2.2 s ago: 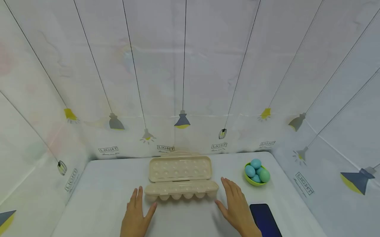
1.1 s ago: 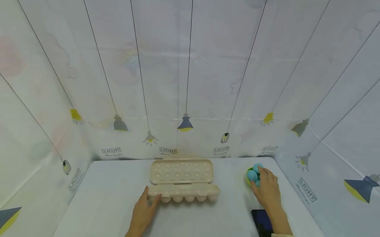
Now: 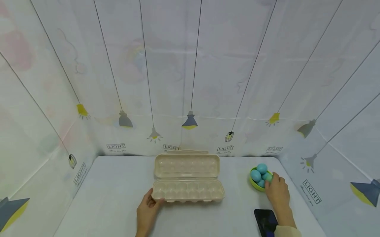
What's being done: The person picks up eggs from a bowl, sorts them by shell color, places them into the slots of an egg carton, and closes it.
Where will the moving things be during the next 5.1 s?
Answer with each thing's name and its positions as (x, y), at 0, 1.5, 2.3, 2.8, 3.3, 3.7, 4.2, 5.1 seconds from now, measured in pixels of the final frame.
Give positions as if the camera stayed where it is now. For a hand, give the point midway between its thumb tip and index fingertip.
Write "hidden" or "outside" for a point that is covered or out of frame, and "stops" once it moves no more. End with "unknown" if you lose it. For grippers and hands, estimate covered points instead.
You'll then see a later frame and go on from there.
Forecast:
green egg: (269, 178) (260, 172) (196, 173) (166, 180) (161, 184) stops
right hand: (274, 176) (261, 168) (199, 171) (171, 178) (167, 181) (166, 182) (166, 182) (199, 155)

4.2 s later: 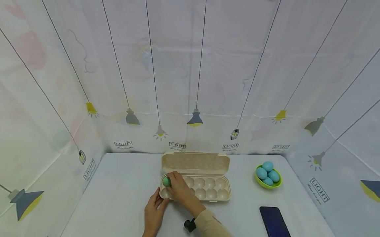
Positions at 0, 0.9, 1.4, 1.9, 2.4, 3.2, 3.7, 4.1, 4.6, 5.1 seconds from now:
blue egg: (261, 173) (261, 173) (261, 173) (260, 173) (259, 172) (261, 171) (250, 166) (230, 164) (191, 175) (168, 187)
right hand: (172, 179) (205, 153) (243, 148) (258, 160) (260, 170) (261, 169) (252, 163) (233, 161) (193, 173) (173, 184)

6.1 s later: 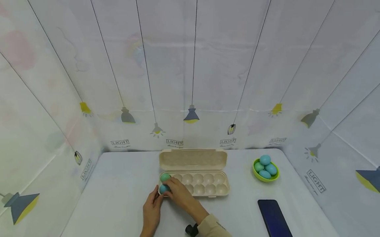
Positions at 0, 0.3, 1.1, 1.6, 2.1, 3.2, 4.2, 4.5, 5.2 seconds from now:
blue egg: (265, 160) (265, 160) (265, 160) (265, 160) hidden (262, 161) (261, 158) (254, 156) (217, 163)
right hand: (169, 187) (171, 185) (199, 167) (230, 156) (256, 155) (265, 160) (261, 156) (256, 154) (219, 161)

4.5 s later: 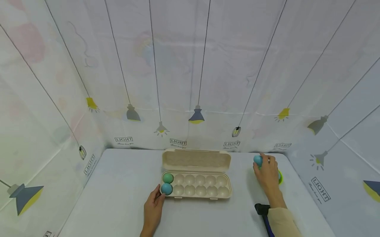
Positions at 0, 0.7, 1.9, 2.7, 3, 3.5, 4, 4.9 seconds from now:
blue egg: (258, 160) (221, 166) (178, 189) stops
right hand: (261, 158) (223, 163) (182, 186) (182, 186) (185, 183) (201, 173) (228, 162) (264, 163)

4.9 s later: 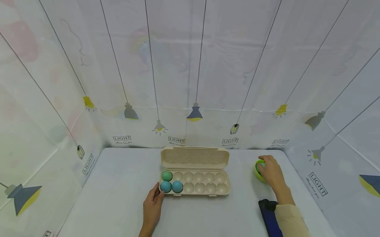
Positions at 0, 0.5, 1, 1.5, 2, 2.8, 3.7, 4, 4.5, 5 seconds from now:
green egg: (261, 166) (261, 168) (259, 166) (259, 167) (260, 165) (247, 161) (199, 164) (188, 168) (179, 173) (177, 176)
right hand: (262, 160) (263, 166) (262, 166) (262, 165) (262, 162) (249, 156) (202, 162) (192, 165) (184, 170) (183, 173)

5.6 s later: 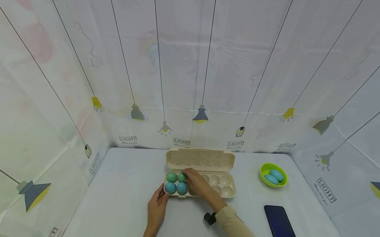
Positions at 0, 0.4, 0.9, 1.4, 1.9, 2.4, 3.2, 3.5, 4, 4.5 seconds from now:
blue egg: (277, 175) (277, 175) (277, 175) (277, 175) (277, 175) (274, 173) (272, 170) (271, 170) (271, 170) (272, 165)
right hand: (188, 174) (196, 174) (214, 169) (238, 161) (259, 160) (273, 164) (276, 167) (276, 168) (275, 167) (276, 162)

